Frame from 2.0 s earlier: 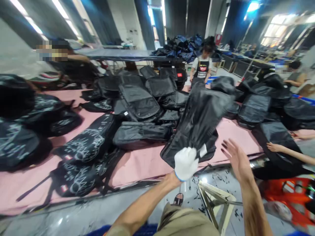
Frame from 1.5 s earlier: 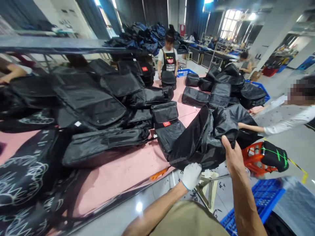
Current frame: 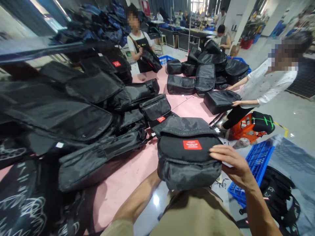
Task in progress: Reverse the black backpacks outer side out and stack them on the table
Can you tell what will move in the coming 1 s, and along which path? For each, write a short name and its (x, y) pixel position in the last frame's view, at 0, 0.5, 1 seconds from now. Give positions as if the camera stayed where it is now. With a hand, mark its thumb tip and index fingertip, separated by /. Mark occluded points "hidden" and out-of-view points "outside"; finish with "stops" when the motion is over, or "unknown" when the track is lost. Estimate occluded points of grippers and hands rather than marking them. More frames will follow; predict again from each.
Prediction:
black backpack with red label: (189, 154) (231, 159) (240, 160)
right hand: (220, 163)/(213, 157) (241, 166)/(253, 155) unknown

